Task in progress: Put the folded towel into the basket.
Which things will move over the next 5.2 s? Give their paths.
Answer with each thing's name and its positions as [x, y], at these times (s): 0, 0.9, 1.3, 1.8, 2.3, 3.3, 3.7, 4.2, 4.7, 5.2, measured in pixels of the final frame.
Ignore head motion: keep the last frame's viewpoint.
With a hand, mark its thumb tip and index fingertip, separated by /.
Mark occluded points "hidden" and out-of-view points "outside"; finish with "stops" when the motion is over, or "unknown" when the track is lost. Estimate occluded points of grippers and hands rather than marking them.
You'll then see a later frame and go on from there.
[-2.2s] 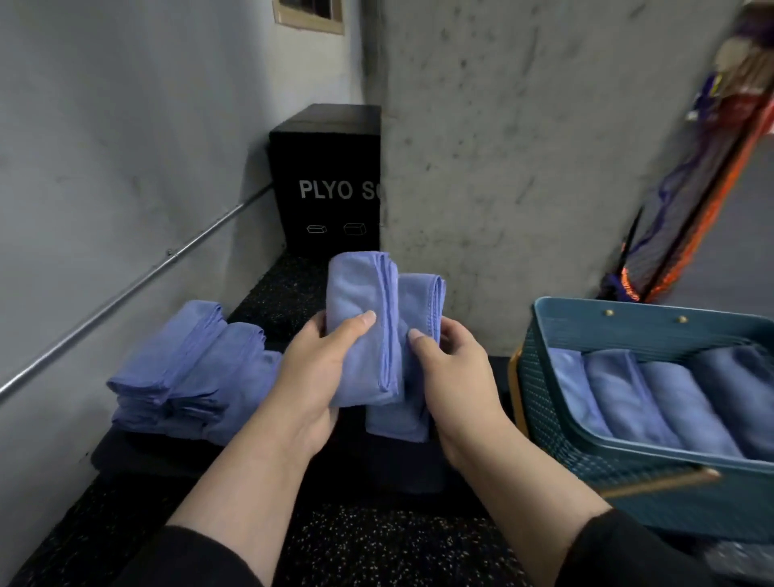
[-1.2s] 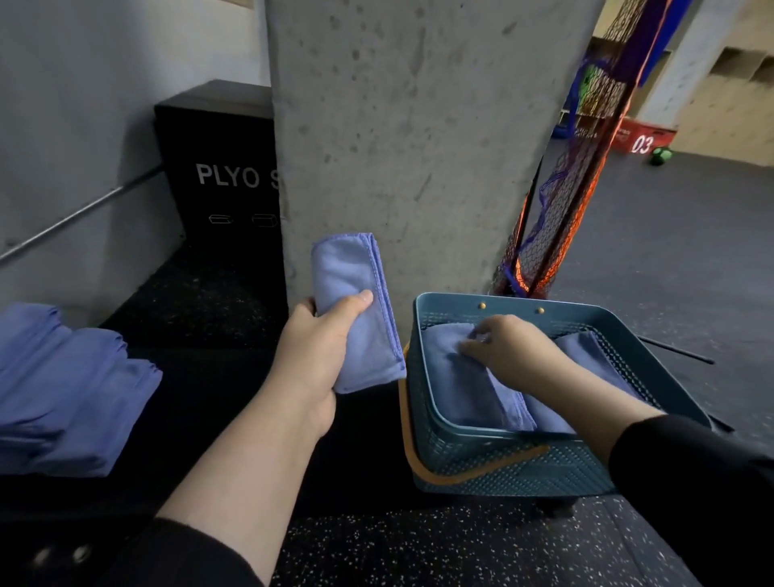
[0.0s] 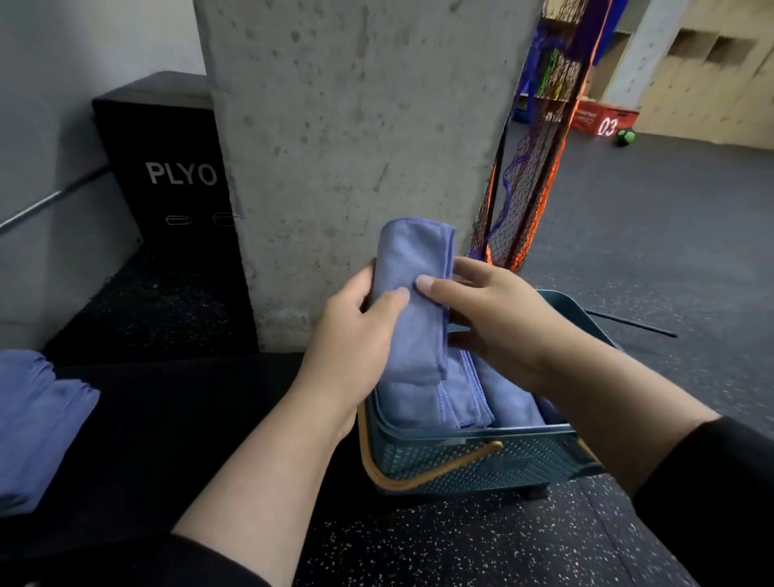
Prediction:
folded blue towel: [414, 300] [464, 365] stops
folded blue towel: outside outside outside outside outside [163, 306] [502, 269] [527, 351] [531, 362] [531, 362]
folded blue towel: outside outside outside outside outside [141, 315] [333, 303] [350, 296] [395, 282] [547, 304]
left hand: [405, 291]/[416, 267] [348, 332]/[343, 305] [112, 388]/[129, 369] outside outside [86, 307]/[104, 304] [345, 292]/[348, 294] [387, 286]/[390, 288] [441, 291]/[427, 285] [473, 305]/[464, 279]
right hand: [419, 281]/[407, 272] [472, 287]/[479, 291] [159, 367]/[152, 378] [15, 452]/[14, 430] outside [158, 298]/[171, 275] [493, 263]/[493, 260] [525, 334]/[545, 357] [544, 280]/[532, 285] [572, 303]/[563, 292]

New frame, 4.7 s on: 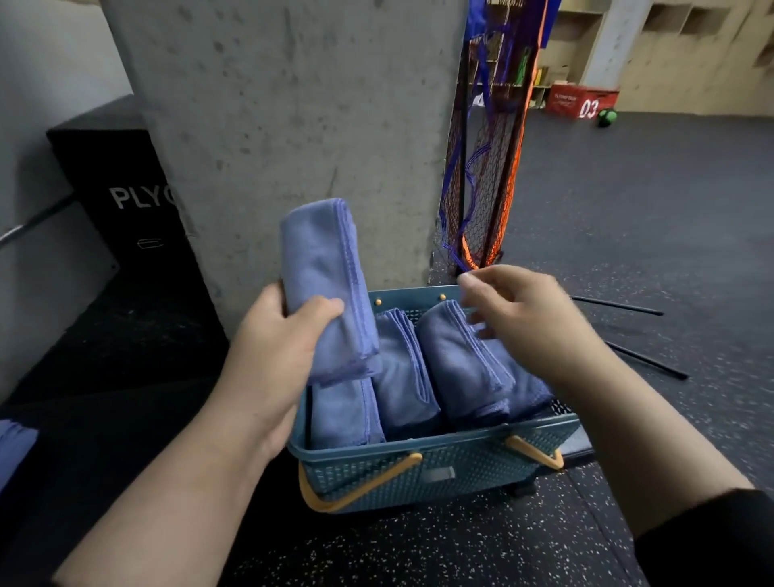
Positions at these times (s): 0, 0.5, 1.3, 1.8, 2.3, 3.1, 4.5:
folded blue towel: [329, 290] [493, 298] [508, 342] hidden hidden hidden [515, 329]
folded blue towel: [12, 448] [12, 448] [12, 448] [12, 448] [12, 448] [5, 481] [345, 368]
folded blue towel: outside outside outside outside outside outside [213, 311]
left hand: [342, 299]/[335, 293] [379, 311]/[375, 283] [328, 341]/[315, 304] [169, 351]/[171, 331] outside outside [202, 308]/[209, 309]
right hand: [458, 277]/[455, 282] [498, 297]/[492, 286] [511, 339]/[500, 334] [271, 309]/[282, 320] outside outside [336, 348]/[362, 353]

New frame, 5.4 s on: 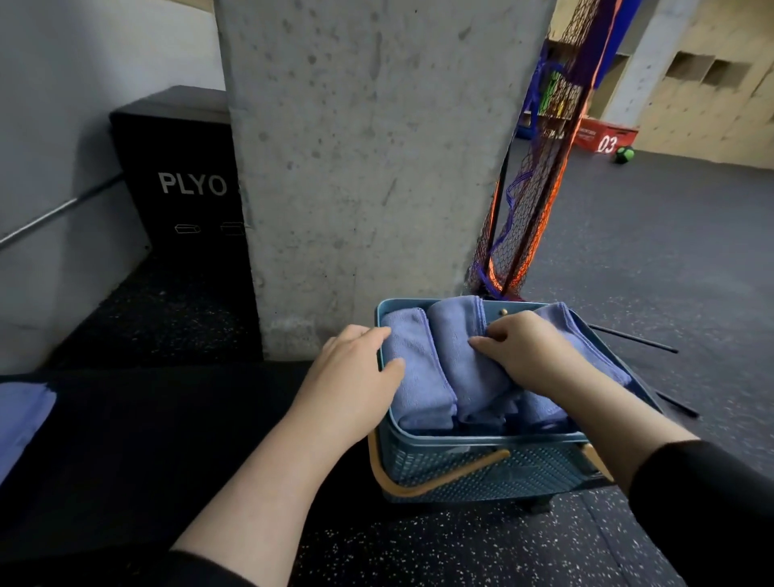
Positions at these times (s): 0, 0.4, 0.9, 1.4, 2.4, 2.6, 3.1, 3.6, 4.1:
folded blue towel: [21, 418] [21, 418] [21, 418] outside [257, 333] [497, 301] [517, 349] [535, 360] [535, 360]
folded blue towel: outside outside outside outside [159, 334] [289, 334] [360, 311] [483, 316] [578, 340]
left hand: [397, 354]/[387, 319] [388, 352]/[381, 319] [42, 350]/[55, 343] outside [167, 334]/[174, 326] [256, 297]/[289, 305] [359, 290]/[364, 294] [495, 309]/[491, 285] [454, 304]/[463, 283]
right hand: [472, 338]/[500, 359] [460, 340]/[459, 320] [111, 346]/[114, 359] outside/[29, 439] [247, 326]/[276, 303] [496, 287]/[500, 286] [516, 340]/[540, 353] [516, 309]/[498, 303] [587, 337]/[595, 354]

